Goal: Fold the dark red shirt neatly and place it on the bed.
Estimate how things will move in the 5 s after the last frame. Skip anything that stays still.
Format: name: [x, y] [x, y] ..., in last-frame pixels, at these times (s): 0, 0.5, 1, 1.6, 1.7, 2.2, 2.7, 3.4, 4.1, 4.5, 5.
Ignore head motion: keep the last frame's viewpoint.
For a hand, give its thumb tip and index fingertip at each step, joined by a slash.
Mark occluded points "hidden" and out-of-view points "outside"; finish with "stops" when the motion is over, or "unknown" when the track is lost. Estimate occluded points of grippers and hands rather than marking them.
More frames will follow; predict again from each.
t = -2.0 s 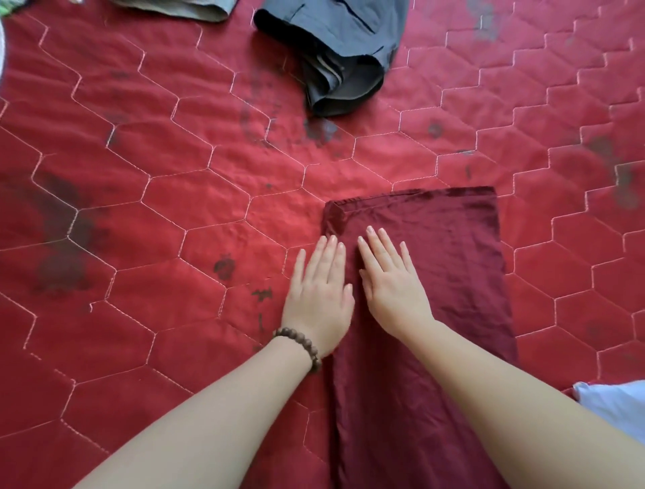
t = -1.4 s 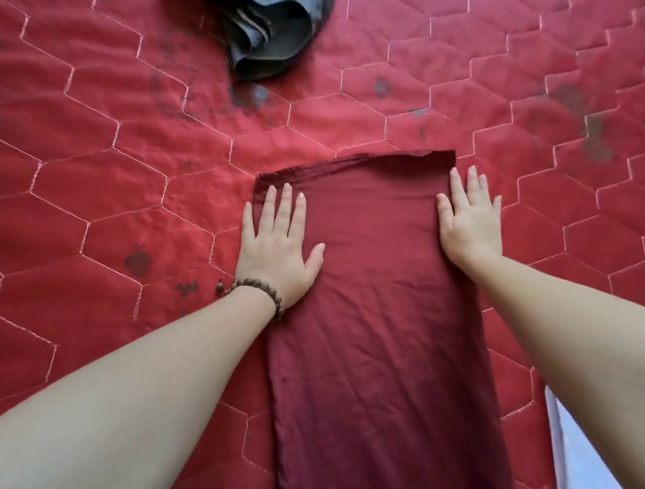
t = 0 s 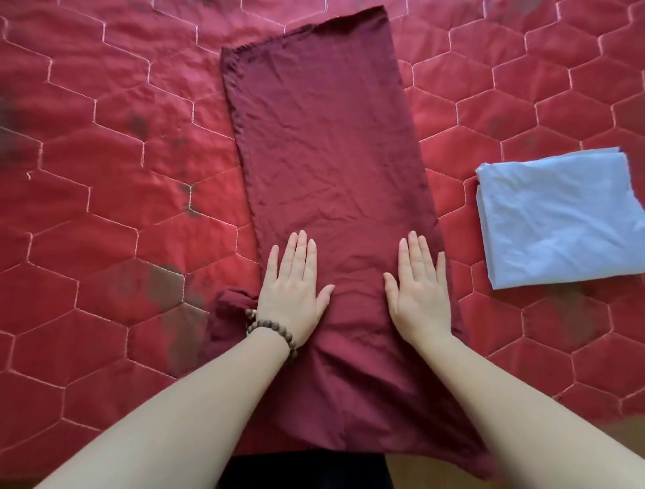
dark red shirt: [343, 242] [343, 242] [343, 242] [343, 242] [343, 242] [362, 229] [349, 226] [341, 226] [349, 240] [349, 240] [355, 254]
left hand: [329, 282]/[307, 240] [320, 357]/[319, 312] [261, 423]/[265, 363] [207, 402]/[256, 368] [210, 393]/[254, 369] [346, 247]/[326, 280] [306, 285]/[297, 281] [299, 273]/[303, 260] [334, 320]/[334, 273] [297, 372]/[350, 340] [340, 388]/[372, 365]
right hand: [389, 273]/[405, 244] [374, 358]/[389, 318] [276, 424]/[280, 372] [267, 434]/[282, 369] [266, 438]/[279, 371] [336, 331]/[331, 346] [321, 304]/[327, 302] [359, 303]/[375, 279] [352, 417]/[364, 365] [499, 367]/[457, 324] [465, 394]/[416, 383]

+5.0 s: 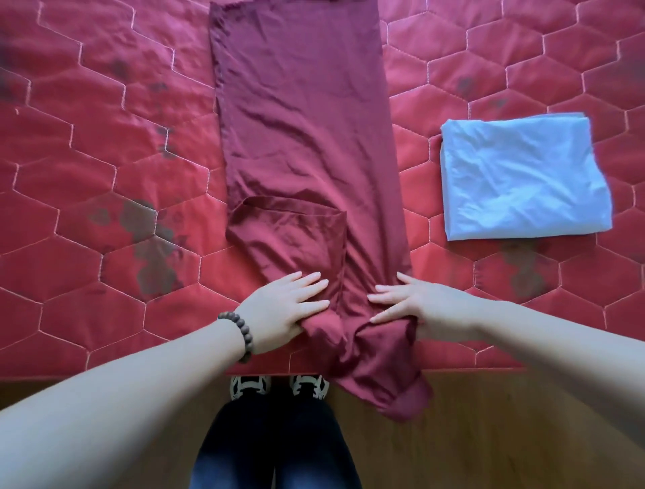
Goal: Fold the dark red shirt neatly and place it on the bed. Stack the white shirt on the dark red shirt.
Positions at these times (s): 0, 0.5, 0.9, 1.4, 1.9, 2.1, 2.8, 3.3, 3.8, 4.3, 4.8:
dark red shirt: [312, 192] [315, 162] [316, 156] [312, 155] [312, 155] [312, 155] [306, 110] [305, 105] [312, 164] stops
left hand: [296, 319]/[328, 302] [284, 233]/[290, 246] [278, 212]/[279, 222] [294, 241]/[298, 203] [221, 217]/[271, 208] [218, 209]/[268, 210] [227, 111]/[240, 148] [237, 62]/[247, 72] [221, 50]/[213, 44] [287, 97]/[279, 66] [265, 105]/[248, 80]
right hand: [410, 328]/[367, 319] [378, 233]/[374, 247] [389, 220]/[391, 237] [346, 216]/[351, 177] [382, 198]/[365, 170] [447, 207]/[383, 186] [375, 99]/[371, 112] [360, 78]/[358, 75] [366, 48]/[374, 35] [337, 67]/[341, 41] [357, 109]/[362, 80]

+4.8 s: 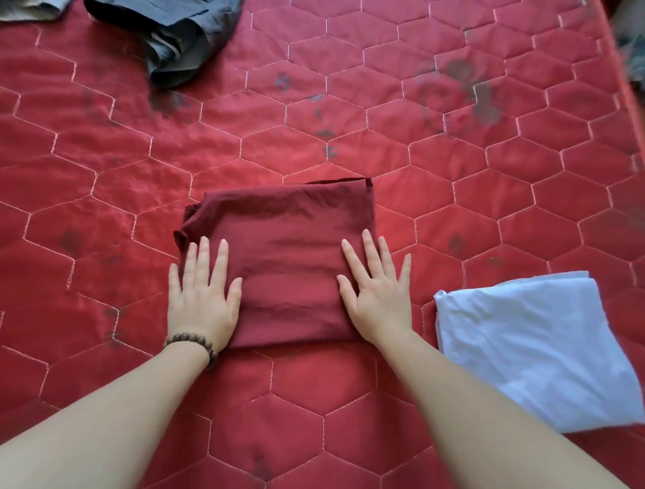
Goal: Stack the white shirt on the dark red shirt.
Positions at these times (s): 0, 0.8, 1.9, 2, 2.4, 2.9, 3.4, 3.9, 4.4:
white shirt: [539, 348] [503, 346] [292, 258] [289, 262] [289, 253] stops
left hand: [237, 280]/[220, 245] [491, 364]/[489, 330] [219, 253]/[216, 216] [208, 257]/[208, 227] [272, 249]/[266, 213] [258, 258]/[244, 218] [244, 308]/[223, 262] outside/[311, 372] unknown
right hand: [342, 276]/[347, 242] [570, 347]/[614, 308] [363, 243]/[367, 205] [356, 252]/[361, 215] [286, 255]/[280, 221] [318, 248]/[326, 213] [348, 292]/[361, 256] outside unknown

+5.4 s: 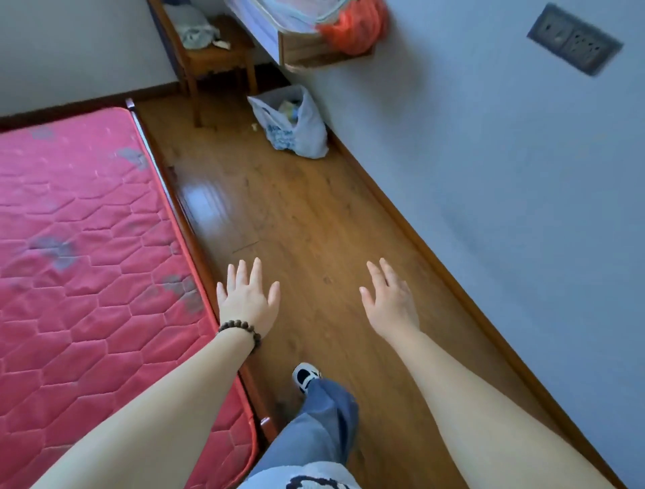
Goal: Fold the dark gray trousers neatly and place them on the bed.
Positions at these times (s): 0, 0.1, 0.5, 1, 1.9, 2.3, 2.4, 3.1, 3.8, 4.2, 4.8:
left hand: [274, 280]/[254, 258] [265, 251]/[243, 233] [228, 177]/[203, 167] [185, 69]/[163, 65] outside outside outside outside outside outside outside
right hand: [363, 285]/[370, 261] [348, 253]/[351, 232] [302, 157]/[300, 144] [244, 59]/[239, 53] outside outside outside outside outside outside outside

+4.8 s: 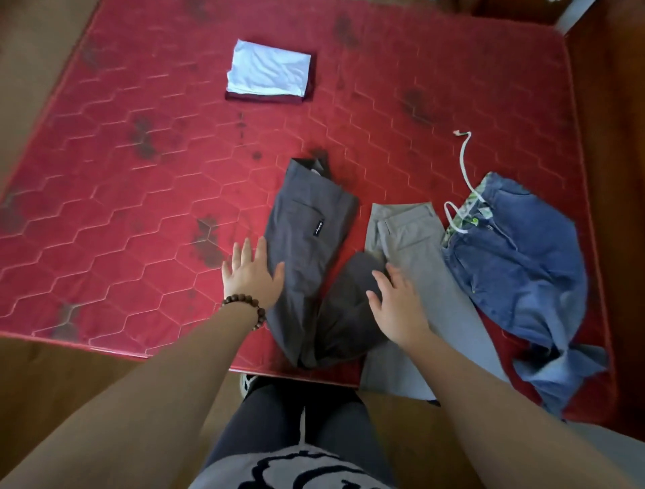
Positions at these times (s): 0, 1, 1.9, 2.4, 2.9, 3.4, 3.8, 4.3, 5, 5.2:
dark gray trousers: [307, 272] [311, 267] [309, 285] [327, 219] [427, 236] outside outside outside hidden hidden
left hand: [279, 261]/[258, 235] [325, 222]/[307, 199] [326, 152]/[334, 151] unknown
right hand: [371, 291]/[376, 271] [340, 209]/[346, 198] [339, 180]/[355, 165] outside unknown

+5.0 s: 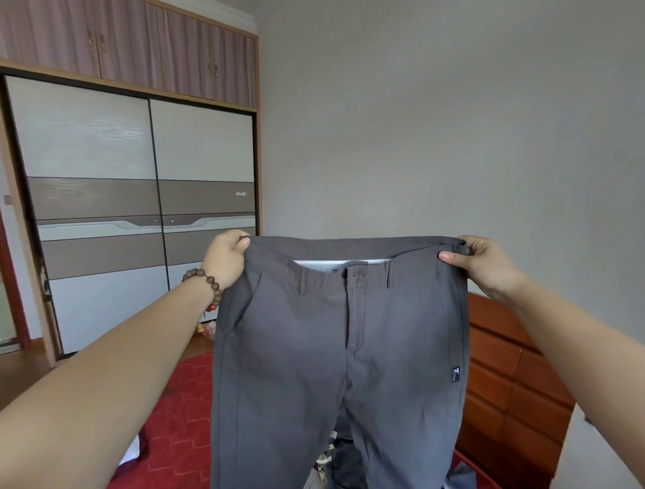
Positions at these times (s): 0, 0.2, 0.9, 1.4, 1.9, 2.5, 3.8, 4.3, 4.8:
dark gray trousers: [343, 368] [350, 367] [356, 330] [362, 351] [340, 328] [338, 336] outside [137, 460] [140, 283]
left hand: [247, 237]/[254, 243] [281, 268]/[269, 247] [244, 219]/[263, 226] [330, 218]/[337, 236] [324, 216]/[332, 216] [291, 260]/[296, 257] outside/[30, 321] [13, 294]/[33, 288] [65, 163]/[71, 158]
right hand: [439, 256]/[435, 251] [449, 247]/[445, 244] [467, 210]/[450, 212] [374, 226]/[364, 227] [374, 218]/[391, 210] [357, 214]/[357, 202] [245, 277]/[221, 265] [174, 269]/[169, 263] [167, 165]/[170, 156]

